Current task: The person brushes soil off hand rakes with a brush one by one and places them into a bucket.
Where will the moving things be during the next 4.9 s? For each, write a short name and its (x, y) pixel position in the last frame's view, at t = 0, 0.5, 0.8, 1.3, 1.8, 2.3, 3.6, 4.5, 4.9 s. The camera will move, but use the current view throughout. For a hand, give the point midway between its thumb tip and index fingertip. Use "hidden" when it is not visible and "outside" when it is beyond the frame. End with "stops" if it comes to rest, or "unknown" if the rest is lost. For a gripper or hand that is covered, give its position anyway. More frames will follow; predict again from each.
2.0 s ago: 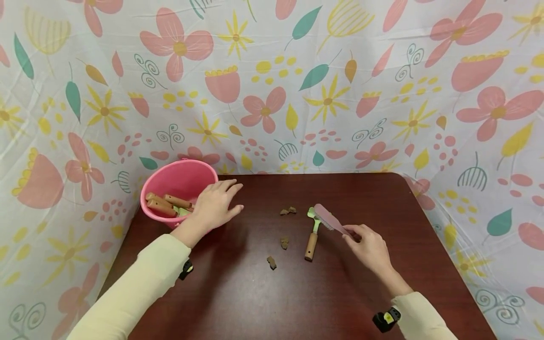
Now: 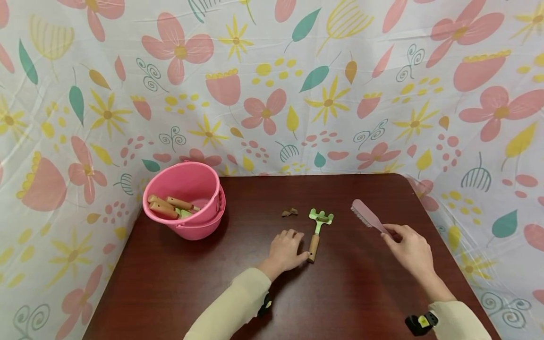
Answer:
pink brush with white bristles: (374, 220) (374, 220) (375, 220) (376, 222) (376, 222) (375, 223) (360, 228) (338, 225) (322, 222)
green hand rake with wooden handle: (316, 234) (316, 234) (316, 234) (316, 233) (317, 233) (317, 233) (305, 237) (288, 238) (279, 236)
left hand: (315, 243) (324, 245) (326, 246) (326, 246) (324, 242) (322, 241) (308, 245) (289, 247) (280, 244)
right hand: (392, 232) (392, 232) (394, 233) (394, 234) (396, 235) (395, 236) (379, 240) (358, 236) (342, 231)

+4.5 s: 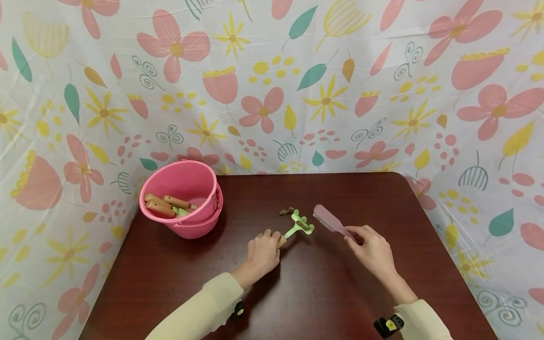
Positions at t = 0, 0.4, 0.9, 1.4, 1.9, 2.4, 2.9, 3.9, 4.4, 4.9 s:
pink brush with white bristles: (335, 224) (319, 221) (299, 219) (294, 220) (295, 221) (297, 224) (303, 228) (293, 221) (295, 222) (297, 225)
green hand rake with wooden handle: (285, 237) (276, 235) (270, 231) (272, 230) (272, 230) (267, 226) (265, 223) (270, 229) stops
left hand: (286, 245) (277, 243) (271, 237) (273, 237) (274, 238) (268, 234) (267, 231) (272, 236) stops
right hand: (355, 234) (339, 230) (319, 228) (313, 229) (315, 229) (316, 232) (323, 235) (313, 228) (314, 230) (316, 232)

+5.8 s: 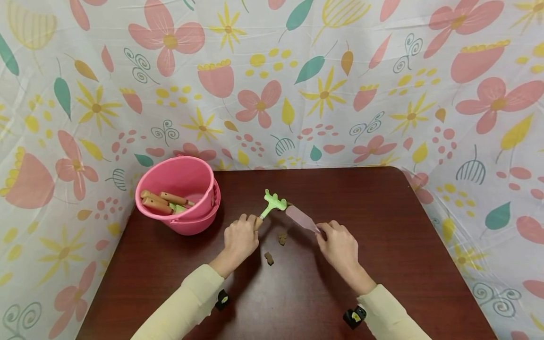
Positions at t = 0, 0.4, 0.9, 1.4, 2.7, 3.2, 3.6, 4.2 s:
pink brush with white bristles: (306, 222) (309, 219) (311, 216) (312, 214) (293, 212) (297, 212) (303, 213) (312, 212)
green hand rake with wooden handle: (261, 218) (261, 221) (265, 223) (270, 227) (280, 233) (279, 234) stops
left hand: (264, 227) (265, 229) (272, 232) (279, 236) (293, 243) (292, 244) (289, 244) (286, 243)
right hand: (326, 230) (329, 227) (331, 224) (330, 222) (311, 220) (315, 221) (322, 221) (329, 220)

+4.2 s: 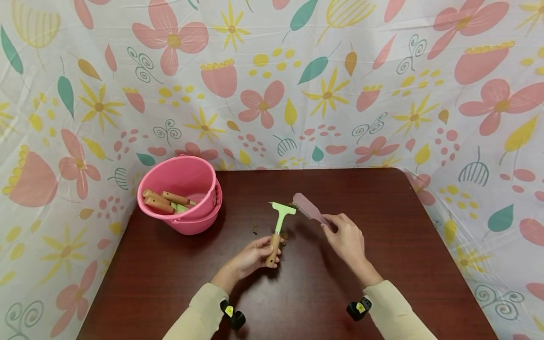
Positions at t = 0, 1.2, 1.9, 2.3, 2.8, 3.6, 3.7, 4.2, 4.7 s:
pink brush with white bristles: (314, 212) (304, 217) (314, 215) (312, 211) (296, 213) (305, 214) (306, 214) (315, 215) (321, 215)
green hand rake with wooden handle: (277, 234) (277, 241) (273, 238) (272, 234) (276, 235) (274, 233) (273, 232) (261, 226) (251, 218)
left hand: (287, 244) (285, 252) (282, 249) (281, 245) (286, 246) (285, 244) (283, 244) (271, 238) (259, 229)
right hand: (331, 221) (324, 225) (333, 223) (331, 219) (317, 221) (324, 222) (325, 222) (333, 223) (340, 223)

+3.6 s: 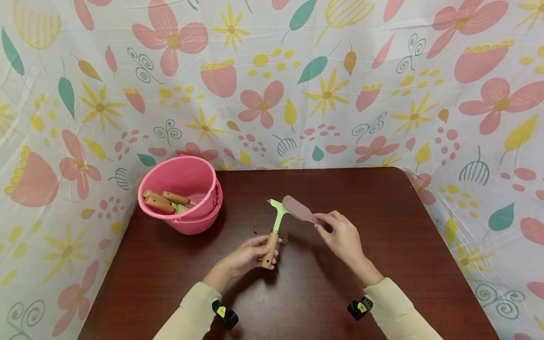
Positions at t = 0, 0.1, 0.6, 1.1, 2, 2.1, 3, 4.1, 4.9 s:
pink brush with white bristles: (305, 213) (306, 214) (315, 215) (321, 215) (331, 215) (331, 215) (336, 216) stops
green hand rake with wooden handle: (275, 232) (273, 232) (261, 226) (251, 218) (236, 215) (235, 214) (193, 191) (171, 175) (173, 188)
left hand: (285, 244) (284, 243) (271, 237) (259, 229) (239, 221) (237, 220) (191, 198) (171, 181) (179, 195)
right hand: (324, 221) (325, 221) (333, 222) (340, 223) (351, 224) (351, 224) (355, 224) stops

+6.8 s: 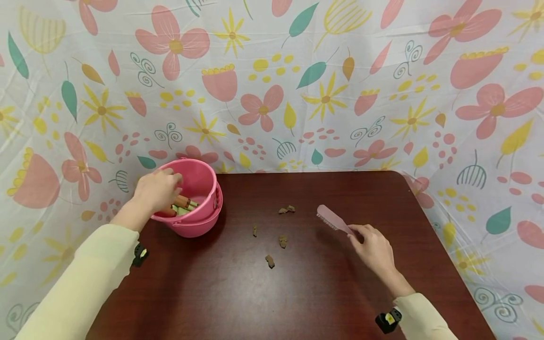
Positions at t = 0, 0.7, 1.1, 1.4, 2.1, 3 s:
pink brush with white bristles: (338, 222) (341, 222) (345, 227) (349, 227) (354, 224) (351, 221)
left hand: (189, 189) (204, 194) (214, 198) (216, 201) (221, 203) (228, 208)

